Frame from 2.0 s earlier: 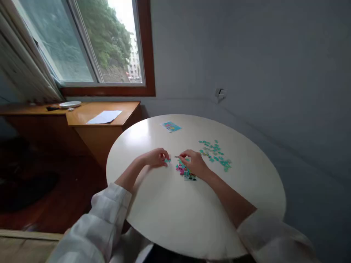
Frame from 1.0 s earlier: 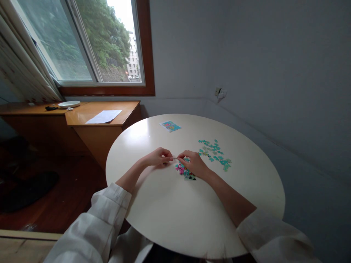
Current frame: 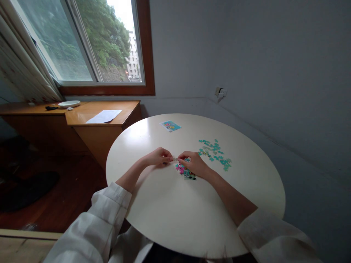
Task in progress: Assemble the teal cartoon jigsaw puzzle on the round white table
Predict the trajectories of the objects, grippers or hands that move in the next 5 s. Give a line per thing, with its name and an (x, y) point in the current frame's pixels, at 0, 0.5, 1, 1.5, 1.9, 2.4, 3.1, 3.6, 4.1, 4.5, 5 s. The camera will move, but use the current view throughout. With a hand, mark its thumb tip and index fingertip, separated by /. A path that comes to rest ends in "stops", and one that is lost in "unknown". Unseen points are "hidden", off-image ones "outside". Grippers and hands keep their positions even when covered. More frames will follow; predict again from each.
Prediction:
small pink jigsaw piece: (175, 159) (177, 164) (177, 166) (177, 166) (178, 167) (178, 167) (178, 167) (178, 168) stops
left hand: (175, 161)/(171, 163) (174, 164)/(171, 167) (174, 167)/(171, 168) (174, 168)/(172, 168) (174, 167)/(173, 168) (175, 168)/(174, 168) (176, 169)/(174, 169) (177, 171)/(174, 171) stops
right hand: (179, 160)/(178, 162) (180, 164)/(180, 167) (180, 166)/(181, 170) (180, 168)/(180, 171) (181, 167)/(180, 170) (181, 168)/(180, 170) (181, 168)/(180, 171) stops

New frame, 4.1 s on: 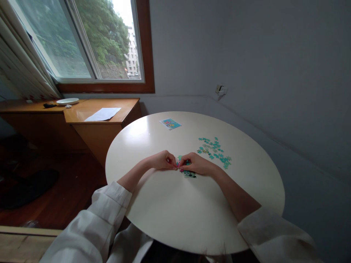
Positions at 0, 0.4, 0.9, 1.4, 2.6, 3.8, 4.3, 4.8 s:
left hand: (177, 170)/(175, 169) (176, 171)/(176, 170) (175, 170)/(175, 170) (174, 162)/(175, 164) (170, 151)/(170, 153) (165, 148)/(167, 148) (166, 147)/(165, 148) (165, 144)/(168, 150)
right hand: (180, 169)/(179, 170) (180, 170)/(179, 171) (181, 169)/(179, 171) (186, 163)/(179, 167) (182, 161)/(176, 166) (186, 151)/(183, 152) (188, 150)/(185, 150) (189, 147)/(185, 152)

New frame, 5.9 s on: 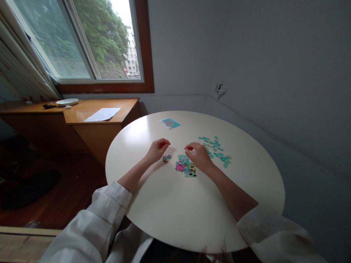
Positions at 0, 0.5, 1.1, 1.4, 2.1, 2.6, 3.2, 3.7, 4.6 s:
left hand: (168, 146)/(170, 146) (165, 148)/(168, 146) (168, 147)/(170, 147) (170, 147)/(172, 147) (166, 148)/(168, 149) (165, 147)/(167, 148) (166, 150)/(167, 151) (165, 151)/(166, 150) (164, 150)/(163, 148)

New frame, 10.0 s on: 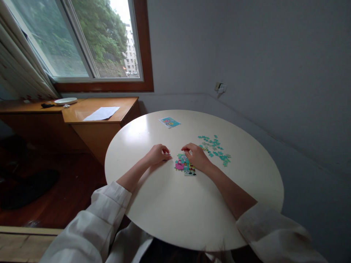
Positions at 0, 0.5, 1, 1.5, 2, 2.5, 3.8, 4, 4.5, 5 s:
left hand: (172, 157)/(169, 154) (170, 158)/(168, 156) (170, 157)/(166, 155) (168, 156)/(169, 154) (169, 150)/(172, 150) (170, 147)/(168, 147) (171, 149)/(170, 148) stops

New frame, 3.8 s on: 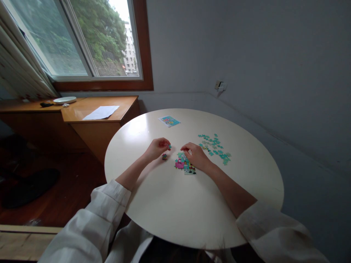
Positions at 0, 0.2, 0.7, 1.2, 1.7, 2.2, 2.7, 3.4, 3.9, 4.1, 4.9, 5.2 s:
small teal patterned jigsaw piece: (170, 148) (170, 148) (170, 148) (170, 149) (171, 150) (172, 152) (173, 157) stops
left hand: (171, 148)/(169, 146) (171, 149)/(168, 148) (171, 148)/(171, 148) (171, 149)/(169, 148) (171, 150)/(168, 149) (171, 151)/(173, 151) (172, 157)/(173, 158) (171, 158)/(173, 161) stops

